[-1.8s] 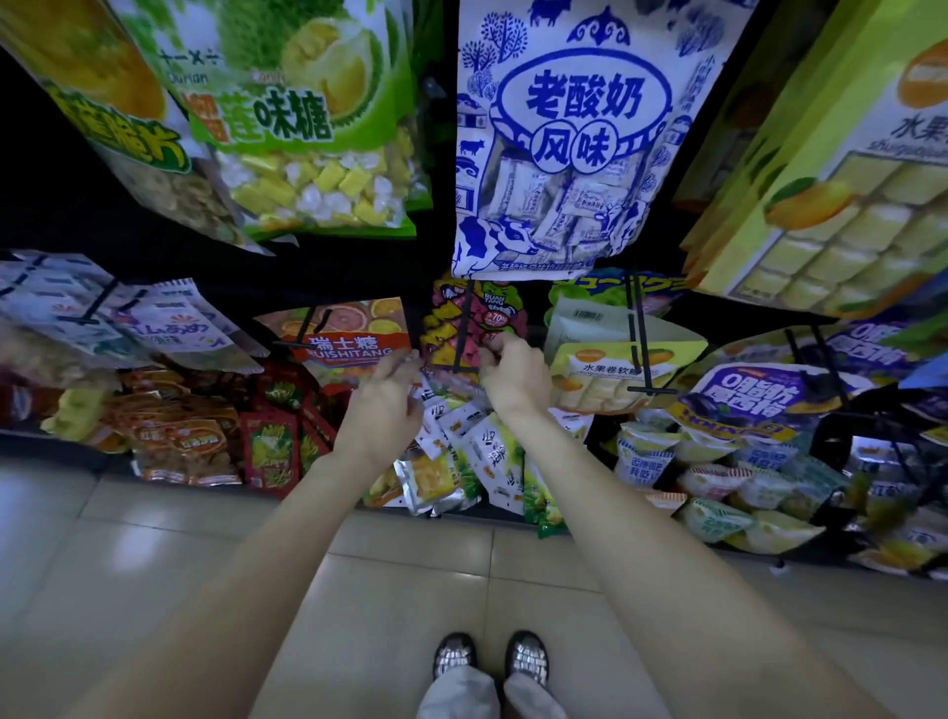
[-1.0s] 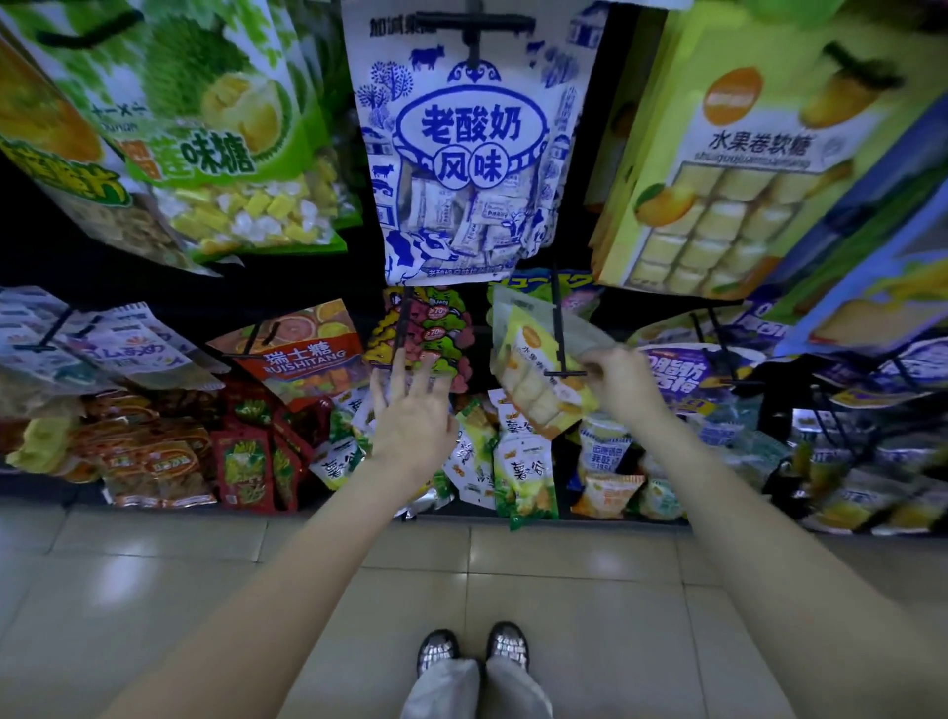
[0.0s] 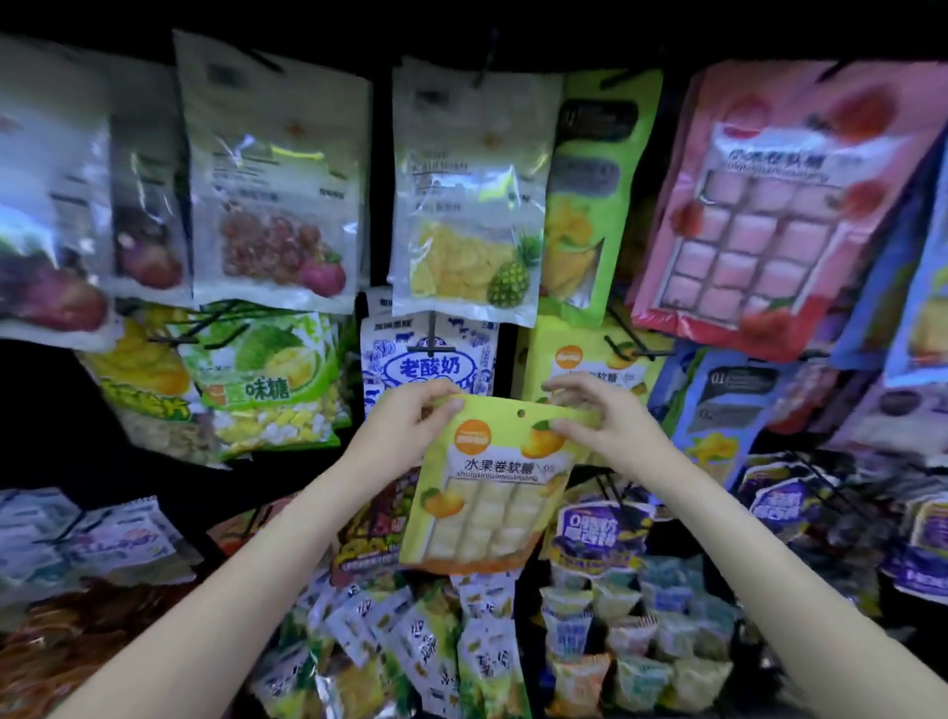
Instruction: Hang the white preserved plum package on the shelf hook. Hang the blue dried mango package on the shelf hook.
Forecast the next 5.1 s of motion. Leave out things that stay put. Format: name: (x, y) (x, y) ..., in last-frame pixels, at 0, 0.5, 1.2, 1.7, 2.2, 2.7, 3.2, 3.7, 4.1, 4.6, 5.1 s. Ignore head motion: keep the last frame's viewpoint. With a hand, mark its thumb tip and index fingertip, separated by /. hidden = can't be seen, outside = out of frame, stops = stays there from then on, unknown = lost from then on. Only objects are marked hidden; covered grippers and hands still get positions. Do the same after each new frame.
yellow mango fruit-roll candy package: (492, 483) (507, 377) (570, 489) (608, 417) (601, 410) stops
white dried pineapple package: (485, 505) (485, 505) (485, 505) (485, 505) (485, 505) (485, 505) (497, 543) (550, 571) (514, 374) (494, 198) (501, 201)
left hand: (462, 397)/(464, 396) (426, 278)/(442, 276) (534, 424)/(557, 387) (561, 379)/(611, 346) (529, 413)/(547, 376) (438, 543)/(440, 495) (441, 567)/(451, 521) (489, 502)/(500, 490) (442, 281)/(466, 272) (420, 112)/outside (452, 126)/(482, 55)
right hand: (546, 423)/(539, 391) (548, 301)/(546, 284) (608, 422)/(594, 416) (673, 381)/(649, 365) (650, 436)/(641, 393) (530, 512)/(507, 468) (528, 534)/(523, 541) (566, 492)/(560, 487) (585, 311)/(614, 224) (594, 104)/(555, 36) (585, 79)/(552, 25)

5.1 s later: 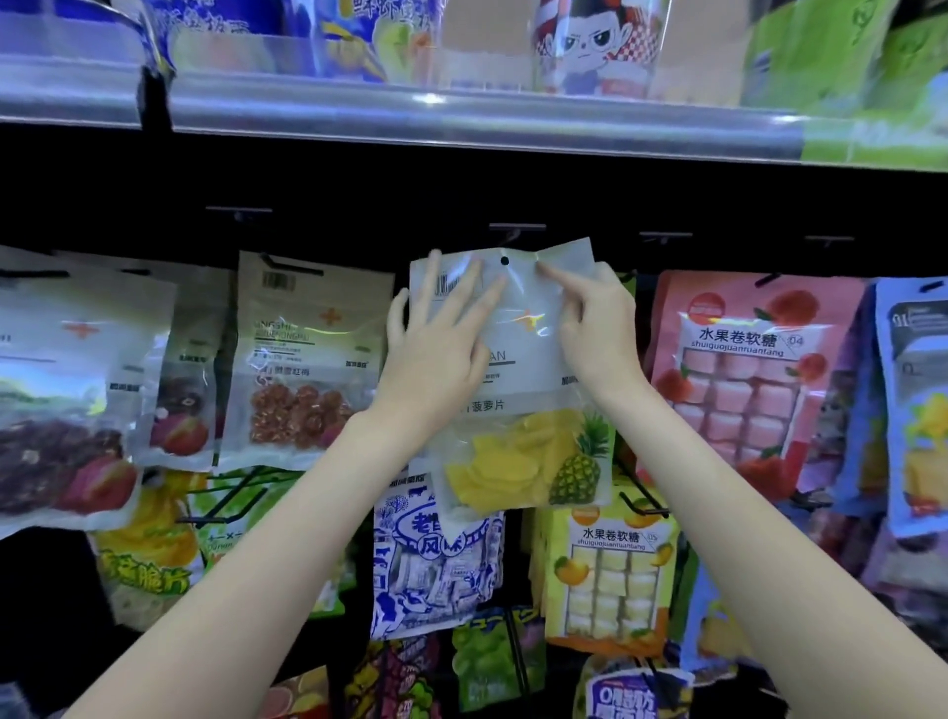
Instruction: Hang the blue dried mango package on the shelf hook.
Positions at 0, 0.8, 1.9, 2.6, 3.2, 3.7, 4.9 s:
white dried pineapple package: (515, 383) (492, 374) (483, 363) (476, 368) stops
blue dried mango package: (915, 408) (915, 408) (915, 408) (915, 408) (882, 398) (892, 388) (839, 395)
pink peach fruit-roll candy package: (741, 378) (741, 378) (741, 378) (741, 378) (741, 378) (741, 378) (700, 370)
left hand: (474, 331)/(495, 275) (530, 443)/(528, 393) (614, 467)/(589, 427) (720, 528)/(722, 483) (766, 493)/(761, 434) (798, 489)/(795, 443) (845, 404)/(839, 374)
right hand: (578, 291)/(547, 253) (592, 486)/(587, 422) (791, 567)/(787, 531) (846, 555)/(840, 533) (914, 446)/(947, 412) outside outside

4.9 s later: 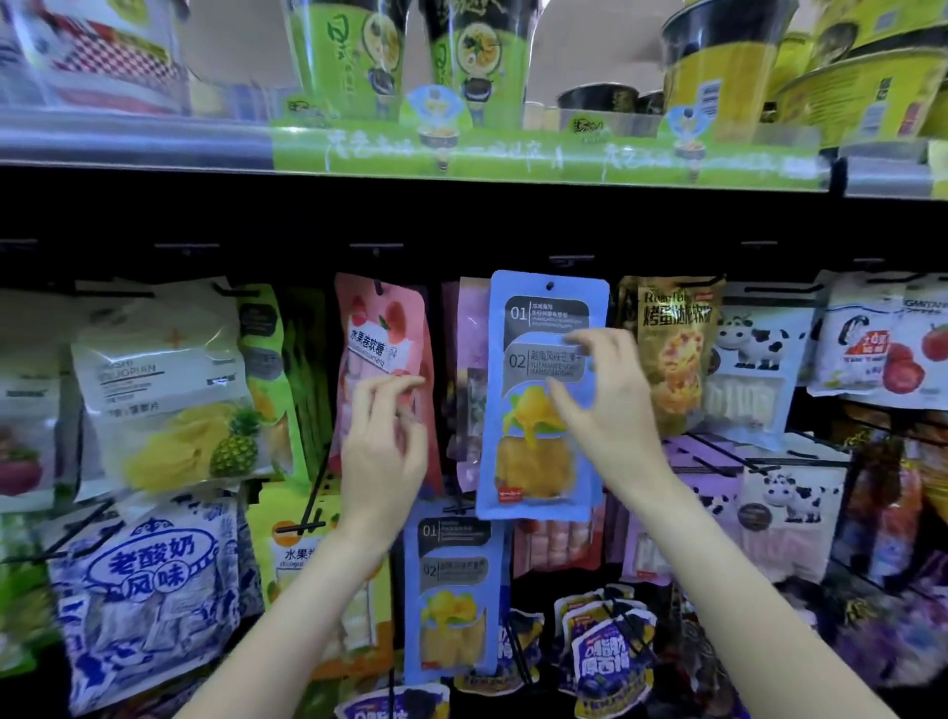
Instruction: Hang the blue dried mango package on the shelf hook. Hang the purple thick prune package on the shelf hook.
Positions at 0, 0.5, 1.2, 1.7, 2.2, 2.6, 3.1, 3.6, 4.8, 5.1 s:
blue dried mango package: (453, 593) (453, 593) (451, 582) outside outside outside outside outside (279, 607) (201, 481)
blue dried mango package: (542, 394) (565, 395) stops
pink peach fruit-roll candy package: (382, 378) (377, 392) (350, 372) stops
left hand: (410, 406)/(421, 377) (314, 453)/(298, 393) (352, 573)/(374, 526) (434, 540)/(431, 513) (423, 706)/(427, 667) outside outside outside (263, 445)/(272, 453) (180, 355)/(139, 292)
right hand: (547, 374)/(562, 333) (412, 386)/(449, 317) (438, 523)/(436, 496) (469, 526)/(439, 507) (510, 686)/(488, 641) outside outside outside (336, 481)/(330, 417) (245, 386)/(245, 317)

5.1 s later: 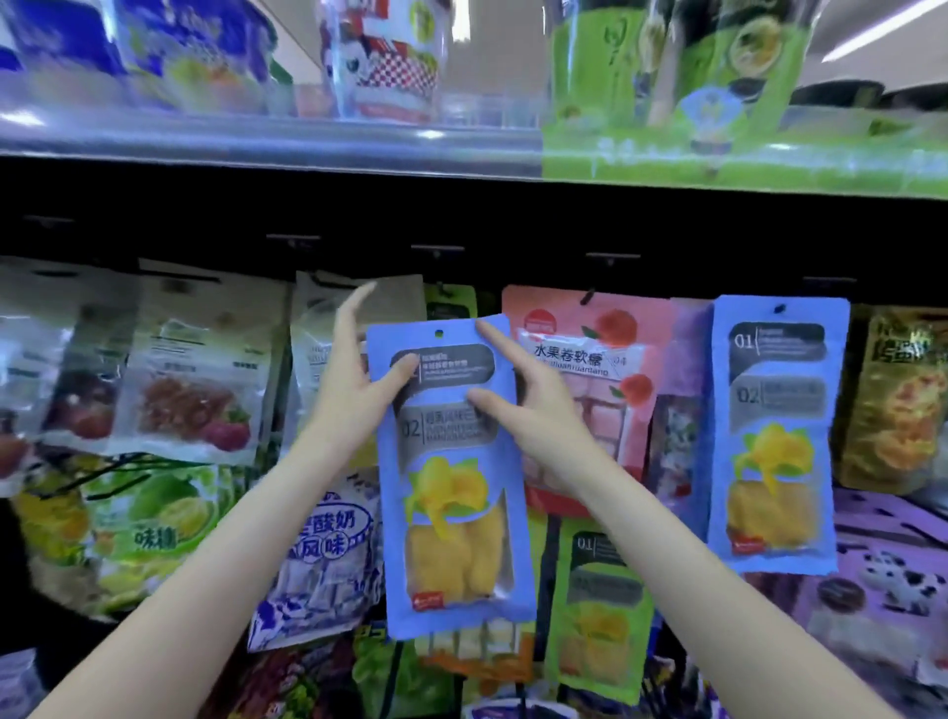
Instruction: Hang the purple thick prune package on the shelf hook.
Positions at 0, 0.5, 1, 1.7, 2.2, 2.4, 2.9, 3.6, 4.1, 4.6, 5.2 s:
blue dried mango package: (450, 477) (457, 396) (456, 402) (441, 414) (447, 422) (448, 399) (429, 388) stops
pink peach fruit-roll candy package: (592, 388) (592, 388) (592, 388) (592, 388) (592, 388) (592, 388) (577, 423) (744, 537) outside outside (888, 666)
pink peach fruit-roll candy package: hidden hidden hidden hidden hidden hidden hidden (606, 488) outside outside outside
left hand: (414, 351)/(392, 290) (421, 314)/(424, 275) (436, 331)/(438, 283) (438, 325)/(441, 283) (441, 342)/(445, 303) (434, 359)/(442, 333) (491, 400)/(499, 356) (594, 415)/(624, 432) (720, 623)/(711, 658) (747, 667)/(751, 700) (646, 682)/(656, 707)
right hand: (466, 387)/(471, 320) (465, 333)/(477, 266) (464, 330)/(472, 267) (456, 334)/(467, 273) (464, 342)/(463, 283) (538, 331)/(520, 301) (631, 336)/(645, 372) (795, 397)/(788, 404) (906, 648)/(927, 685) outside (837, 557)/(858, 591)

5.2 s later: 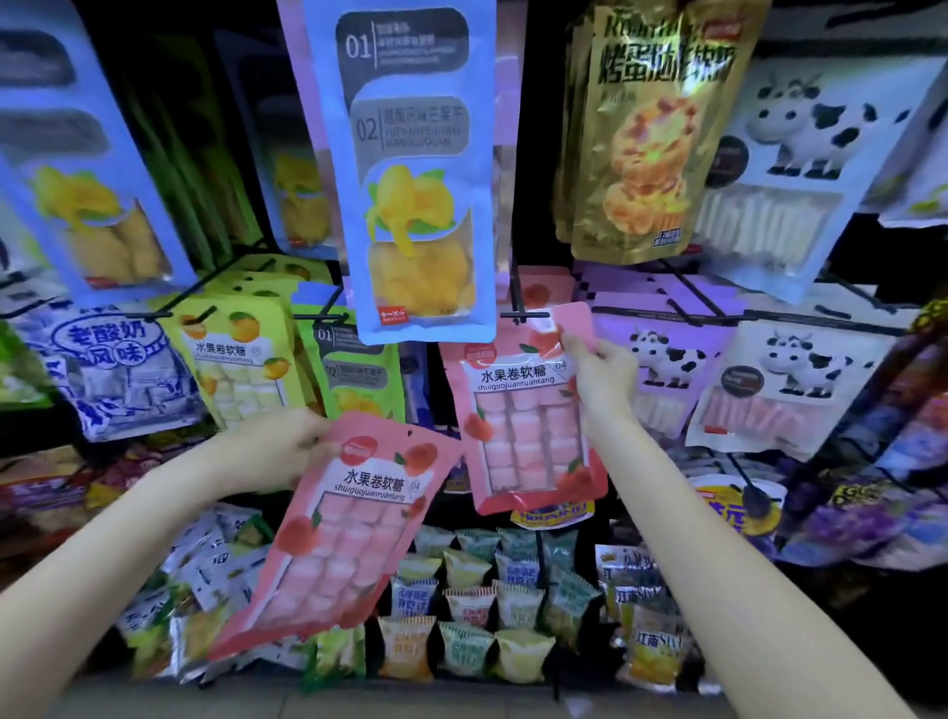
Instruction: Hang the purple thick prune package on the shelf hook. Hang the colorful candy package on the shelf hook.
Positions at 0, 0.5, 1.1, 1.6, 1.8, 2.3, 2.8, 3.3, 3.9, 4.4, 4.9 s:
blue dried mango package: (74, 156) (74, 156) (74, 156) (74, 156) (74, 156) (74, 156) (74, 156) (74, 156) (74, 156) (66, 141) (3, 115)
pink peach fruit-roll candy package: (526, 418) (535, 413) (528, 393) (555, 297) (555, 297) (555, 297) (555, 297) hidden hidden hidden hidden
pink peach fruit-roll candy package: (341, 534) (412, 497) (433, 482) (514, 449) (534, 437) (545, 430) (536, 433) (481, 381) stops
left hand: (334, 442)/(316, 457) (373, 427)/(378, 449) (385, 414)/(394, 436) (448, 380)/(457, 391) (459, 369)/(473, 372) (471, 362)/(476, 358) (462, 366)/(460, 356) (363, 429)/(371, 401) (235, 394)/(255, 364) (40, 225)/outside outside
right hand: (561, 332)/(569, 361) (564, 333)/(597, 371) (560, 321)/(562, 345) (549, 377)/(560, 317) (574, 354)/(558, 311) (578, 346)/(554, 310) (570, 350)/(543, 323) (501, 436)/(495, 399) (379, 387)/(415, 371) (103, 232)/(152, 172) outside/(20, 36)

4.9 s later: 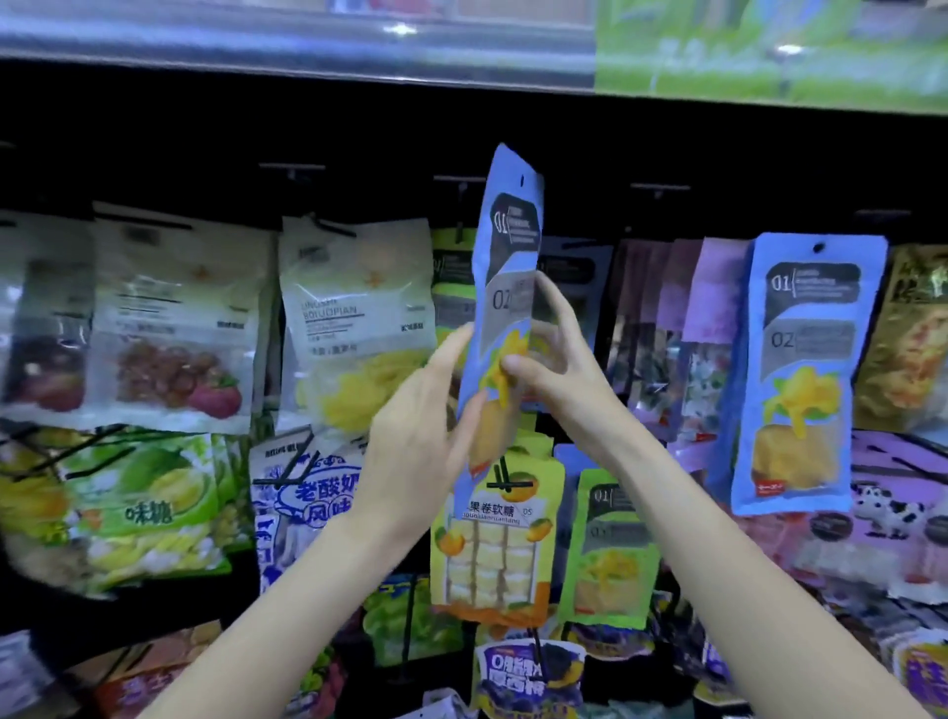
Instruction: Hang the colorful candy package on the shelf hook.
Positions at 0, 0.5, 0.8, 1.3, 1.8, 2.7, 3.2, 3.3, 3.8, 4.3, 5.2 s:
blue dried mango package: (501, 326) (601, 360) (608, 374) (601, 390) (614, 386) (573, 327) stops
blue dried mango package: (803, 374) (803, 374) (803, 374) (803, 374) (803, 374) (803, 374) (799, 387) (804, 387) (827, 378) (630, 378) (608, 381)
left hand: (485, 392)/(469, 323) (565, 379)/(552, 284) (574, 385)/(558, 293) (564, 411)/(562, 324) (576, 390)/(569, 298) (557, 376)/(557, 332) (723, 396)/(736, 345) (754, 392)/(749, 335) (759, 389)/(735, 295) (618, 376)/(580, 279) (614, 372)/(557, 286)
right hand: (493, 356)/(531, 271) (592, 368)/(660, 289) (604, 366)/(657, 287) (594, 390)/(644, 318) (608, 363)/(659, 283) (645, 358)/(640, 324) (795, 370)/(872, 318) (814, 372)/(889, 308) (870, 346)/(926, 254) (657, 346)/(679, 272) (627, 345)/(645, 273)

